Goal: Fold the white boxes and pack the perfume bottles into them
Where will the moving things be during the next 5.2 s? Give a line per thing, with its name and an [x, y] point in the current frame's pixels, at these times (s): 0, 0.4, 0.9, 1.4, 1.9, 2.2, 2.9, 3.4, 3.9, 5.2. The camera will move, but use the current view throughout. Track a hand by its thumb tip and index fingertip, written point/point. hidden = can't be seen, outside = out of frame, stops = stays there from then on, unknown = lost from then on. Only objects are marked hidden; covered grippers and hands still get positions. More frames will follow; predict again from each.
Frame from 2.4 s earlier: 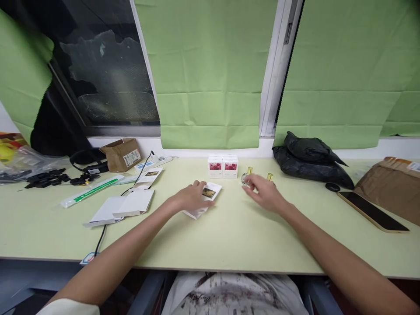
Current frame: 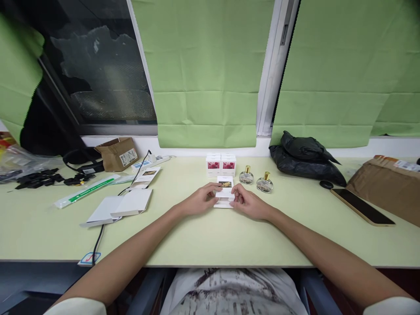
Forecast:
left hand: [221, 199]/[225, 192] [222, 200]/[224, 192] [223, 197]/[223, 193] [221, 198]/[225, 190] [220, 202]/[224, 191] [221, 203]/[222, 192] [220, 203]/[220, 191] [219, 200]/[219, 193] [218, 191]/[214, 180] [217, 186]/[215, 178]
right hand: [232, 205]/[233, 196] [232, 199]/[232, 192] [231, 198]/[228, 189] [231, 195]/[226, 185] [230, 198]/[226, 185] [230, 199]/[225, 185] [230, 198]/[226, 188] [230, 197]/[226, 190] [231, 192]/[227, 186] [239, 184]/[236, 180]

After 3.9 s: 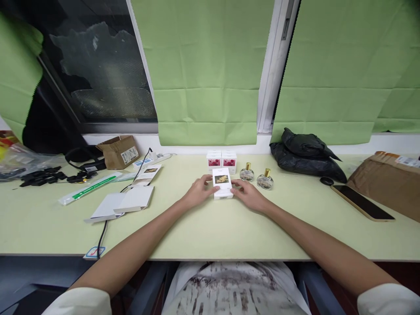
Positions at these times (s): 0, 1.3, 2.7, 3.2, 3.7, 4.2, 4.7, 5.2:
white perfume box with yellow picture: [222, 183] [225, 181] [226, 183] [230, 179] [229, 175] stops
white perfume box with yellow picture: [148, 173] [148, 173] [148, 173] [148, 173] [148, 173] [154, 172] [160, 170] [205, 194]
left hand: [219, 188]/[214, 177] [218, 182]/[216, 174] [218, 181]/[219, 175] [224, 192]/[214, 168] [225, 185]/[222, 177] [172, 167]/[163, 169] [174, 174]/[164, 170] [205, 193]/[209, 192]
right hand: [232, 189]/[228, 183] [239, 180]/[236, 176] [235, 184]/[235, 172] [238, 177]/[237, 168] [249, 173]/[252, 163] [244, 179]/[246, 168] [240, 183]/[240, 172] [233, 195]/[227, 191]

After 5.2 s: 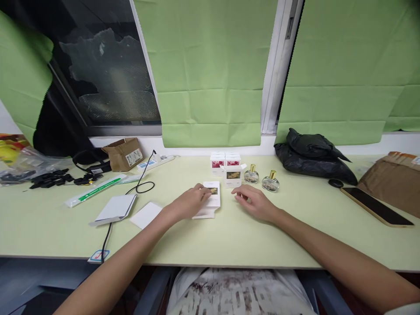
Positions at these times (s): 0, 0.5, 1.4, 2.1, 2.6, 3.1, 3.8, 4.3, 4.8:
white perfume box with yellow picture: [209, 197] [219, 198] [222, 198] [221, 196] [221, 195] [221, 194] [218, 203] [226, 213] [227, 205]
left hand: [209, 195]/[212, 194] [211, 214]/[219, 198] [216, 208]/[225, 197] [221, 207]/[224, 199] [218, 203]/[222, 194] [217, 201]/[223, 201] [219, 203]/[208, 180] [225, 214]/[219, 189] [221, 203]/[217, 190]
right hand: [238, 198]/[231, 194] [230, 207]/[226, 200] [232, 205]/[227, 197] [228, 204]/[225, 197] [228, 203]/[221, 191] [228, 202]/[221, 196] [230, 201]/[228, 193] [230, 205]/[231, 203] [235, 197]/[235, 196]

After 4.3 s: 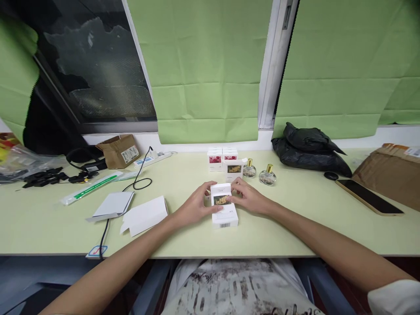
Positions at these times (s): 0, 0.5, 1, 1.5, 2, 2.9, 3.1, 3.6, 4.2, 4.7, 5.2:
white perfume box with yellow picture: [223, 206] [223, 197] [224, 197] [224, 195] [212, 173] stops
plain white cardboard insert: [146, 214] [146, 214] [146, 214] [146, 214] [146, 214] [152, 213] [169, 211] [227, 193] [229, 177] [220, 181] [222, 179]
left hand: [222, 207]/[216, 183] [218, 197]/[214, 184] [212, 191]/[213, 185] [217, 194]/[213, 180] [209, 175]/[206, 165] [156, 221]/[154, 203] [171, 222]/[175, 200] [229, 205]/[229, 181] [217, 187]/[202, 163] [217, 180]/[217, 172] [213, 177]/[216, 169]
right hand: [228, 199]/[229, 197] [233, 191]/[232, 190] [234, 189]/[233, 193] [236, 189]/[231, 190] [237, 185]/[233, 172] [235, 189]/[231, 176] [234, 191]/[229, 180] [235, 187]/[231, 177] [240, 185]/[235, 180] [237, 185]/[232, 180] [237, 194]/[233, 180]

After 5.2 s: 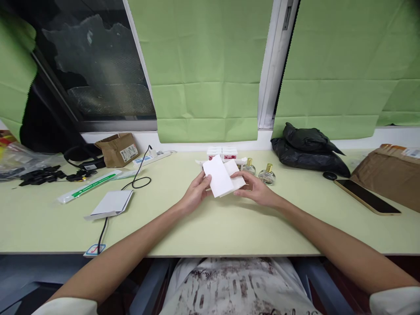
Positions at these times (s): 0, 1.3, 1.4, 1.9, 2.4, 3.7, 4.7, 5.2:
white perfume box with yellow picture: [240, 164] [240, 164] [240, 164] [240, 164] [240, 164] [239, 193] stops
plain white cardboard insert: [222, 176] [228, 183] [228, 185] [235, 177] [271, 146] [247, 165] [244, 170] [242, 168]
left hand: [212, 176]/[216, 168] [229, 195]/[225, 179] [229, 194]/[225, 179] [220, 185]/[223, 174] [231, 166]/[234, 160] [229, 195]/[227, 188] stops
right hand: [236, 193]/[233, 179] [232, 195]/[229, 183] [231, 196]/[228, 184] [241, 179]/[236, 173] [270, 154]/[273, 148] [252, 170]/[249, 162] [248, 174]/[247, 170] [248, 173]/[245, 167]

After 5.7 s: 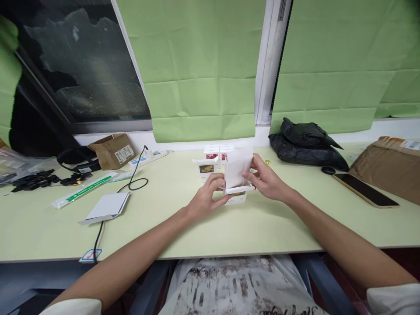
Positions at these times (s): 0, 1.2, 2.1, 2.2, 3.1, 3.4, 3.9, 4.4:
white perfume box with yellow picture: [236, 194] [234, 192] [233, 193] [233, 195] [228, 196] [227, 193] [232, 182] [234, 173]
plain white cardboard insert: [238, 168] [234, 184] [230, 188] [230, 189] [225, 193] [222, 190] hidden hidden
left hand: [229, 197]/[229, 186] [223, 195]/[226, 183] [222, 198]/[227, 176] [222, 199]/[228, 177] [230, 212]/[227, 183] [229, 204]/[230, 179] [229, 194]/[225, 179] [206, 171]/[184, 156]
right hand: [243, 173]/[241, 164] [243, 183]/[238, 180] [240, 190]/[239, 189] [239, 191]/[238, 190] [235, 203]/[232, 194] [234, 203]/[229, 191] [240, 180]/[239, 171] [238, 176]/[244, 157]

